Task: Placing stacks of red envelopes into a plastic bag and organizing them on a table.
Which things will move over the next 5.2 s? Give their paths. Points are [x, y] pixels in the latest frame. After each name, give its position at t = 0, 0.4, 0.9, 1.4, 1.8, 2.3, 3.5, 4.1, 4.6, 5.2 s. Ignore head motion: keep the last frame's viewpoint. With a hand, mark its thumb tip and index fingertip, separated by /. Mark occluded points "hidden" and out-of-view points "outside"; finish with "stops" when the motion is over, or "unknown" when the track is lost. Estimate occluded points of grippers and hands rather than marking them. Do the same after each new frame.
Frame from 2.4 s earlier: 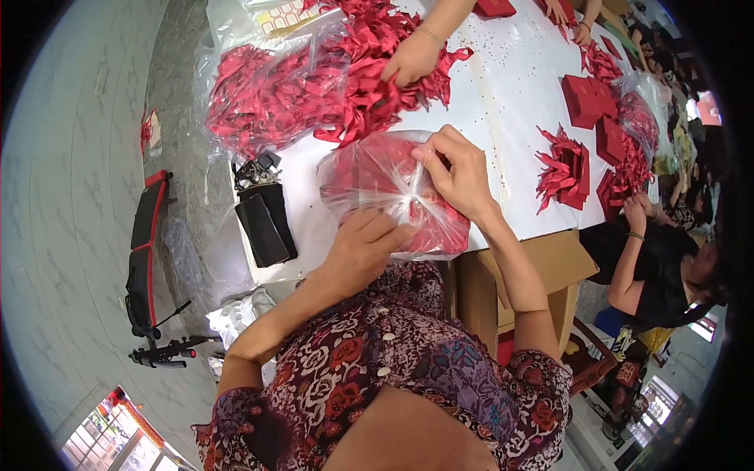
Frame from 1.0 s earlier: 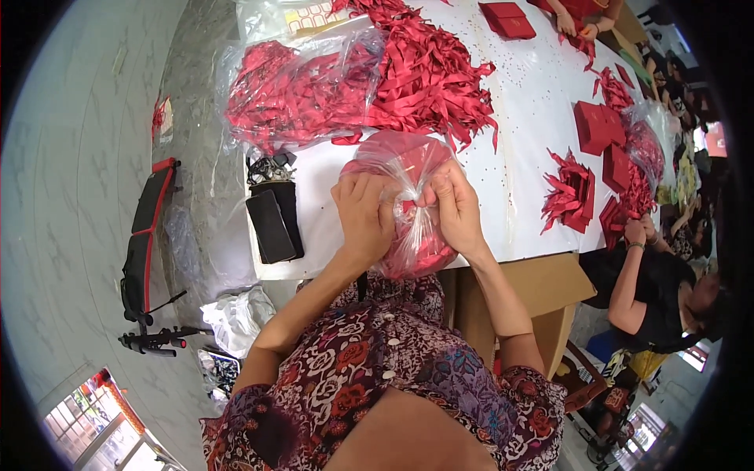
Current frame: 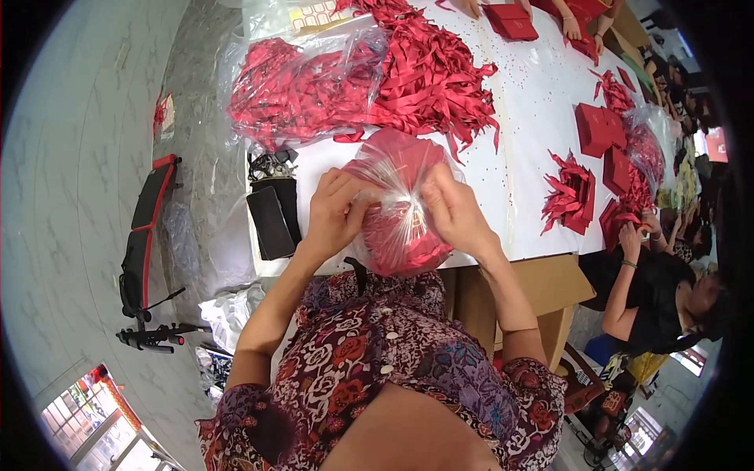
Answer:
left hand: [367, 192]/[377, 188] [407, 208]/[405, 185] [403, 201]/[401, 190] [386, 212]/[399, 206] [392, 209]/[405, 198] [416, 211]/[415, 198] [368, 205]/[370, 223] [372, 187]/[374, 203] [399, 214]/[406, 194] [391, 224]/[397, 229]
right hand: [422, 191]/[431, 189] [414, 194]/[420, 189] [408, 198]/[411, 187] [437, 169]/[425, 183] [440, 181]/[428, 193] [468, 199]/[469, 178] [439, 220]/[444, 222] [406, 211]/[416, 203] [408, 212]/[408, 206] [427, 198]/[430, 194]

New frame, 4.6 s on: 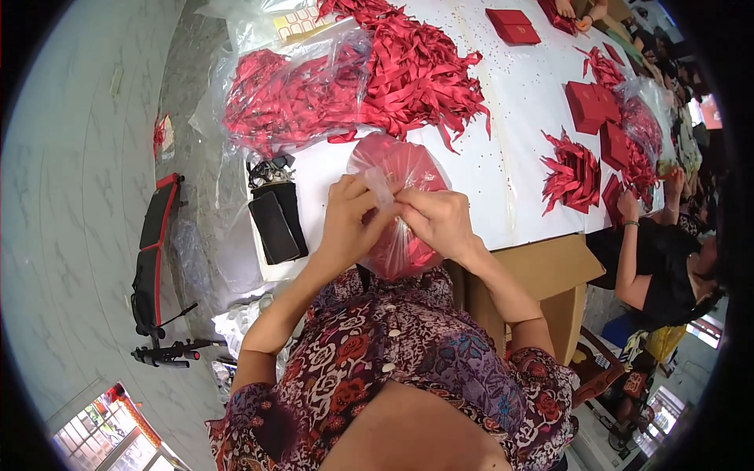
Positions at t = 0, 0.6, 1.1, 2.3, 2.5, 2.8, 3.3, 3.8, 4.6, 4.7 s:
left hand: [392, 207]/[397, 187] [385, 218]/[392, 223] [407, 199]/[408, 193] [395, 210]/[397, 204] [384, 213]/[398, 201] [386, 203]/[409, 188] [385, 205]/[404, 193] stops
right hand: [401, 205]/[401, 199] [419, 189]/[422, 186] [410, 196]/[412, 190] [414, 213]/[414, 204] [417, 195]/[412, 185] [420, 198]/[410, 185] [420, 201]/[422, 195] [419, 205]/[427, 198] [425, 194]/[429, 186] [421, 201]/[424, 192]

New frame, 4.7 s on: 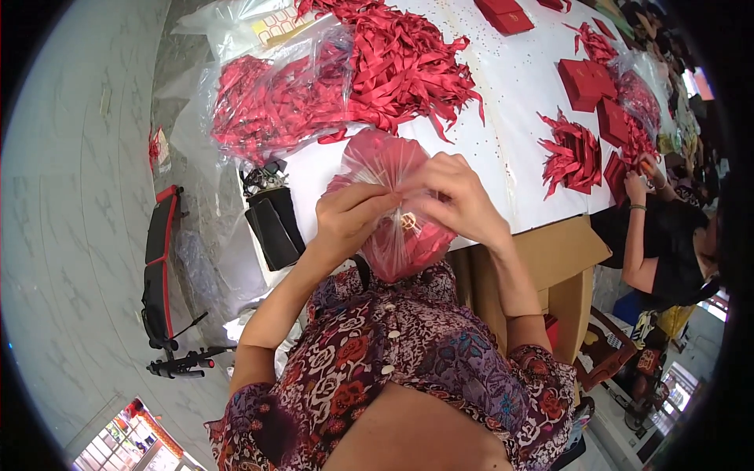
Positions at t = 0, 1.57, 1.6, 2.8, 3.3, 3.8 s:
left hand: [381, 207]/[394, 196] [333, 178]/[334, 187] [335, 176]/[335, 185] [321, 160]/[329, 144] [304, 141]/[320, 131] [332, 117]/[346, 115]
right hand: [415, 198]/[417, 189] [435, 147]/[422, 148] [435, 147]/[422, 148] [431, 140]/[415, 136] [442, 116]/[427, 112] [419, 116]/[404, 129]

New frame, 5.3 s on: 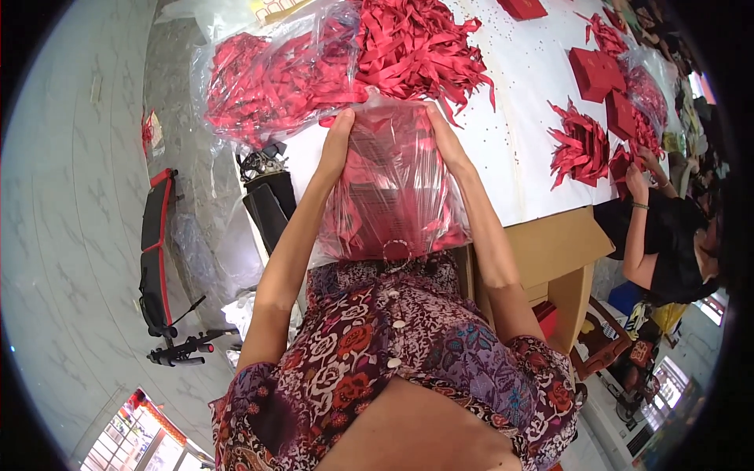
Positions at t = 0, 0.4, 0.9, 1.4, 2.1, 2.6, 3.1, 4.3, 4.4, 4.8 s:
clear plastic bag of red envelopes: [392, 184] [392, 181] [392, 173] [394, 172] [395, 176] [390, 179] [394, 178] [394, 165] [398, 167] [385, 165]
left hand: [344, 112]/[362, 112] [302, 153]/[314, 139] [332, 185]/[336, 172] [323, 166]/[334, 156] [334, 149]/[342, 137] [362, 145]/[332, 123] [315, 117]/[330, 112] [334, 176]/[347, 167] [326, 172]/[343, 164] [331, 168]/[344, 163]
right hand: [430, 105]/[410, 106] [474, 139]/[459, 126] [443, 171]/[439, 160] [459, 137]/[440, 138] [449, 126]/[436, 119] [412, 138]/[427, 109] [449, 111]/[435, 106] [449, 182]/[435, 164] [453, 179]/[439, 163] [448, 167]/[433, 163]

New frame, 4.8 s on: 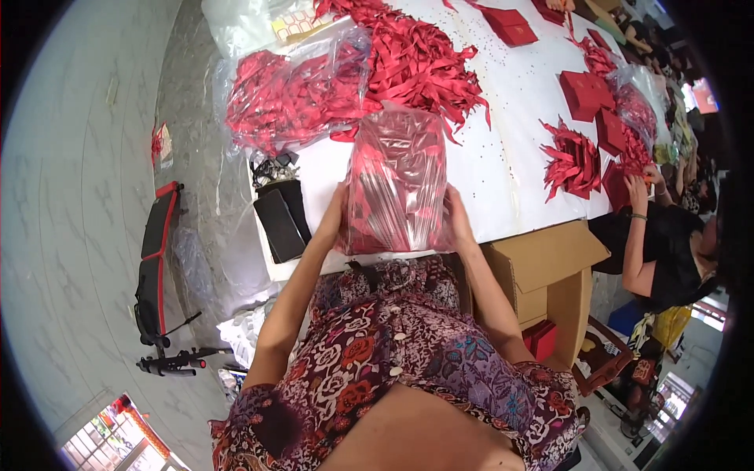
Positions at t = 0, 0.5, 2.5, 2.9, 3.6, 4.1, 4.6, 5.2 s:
clear plastic bag of red envelopes: [397, 183] [411, 185] [359, 202] [371, 201] [430, 70] [425, 13] outside hidden
left hand: [346, 180]/[358, 179] [358, 157]/[371, 152] [313, 156]/[341, 154] [330, 189]/[349, 183] [388, 53]/[413, 67] outside/[433, 15] outside [384, 90]/[364, 62]
right hand: [457, 188]/[442, 186] [451, 173]/[432, 172] [401, 148]/[374, 150] [414, 192]/[398, 188] [473, 75]/[447, 71] [485, 30]/[457, 31] outside [451, 34]/[439, 37]

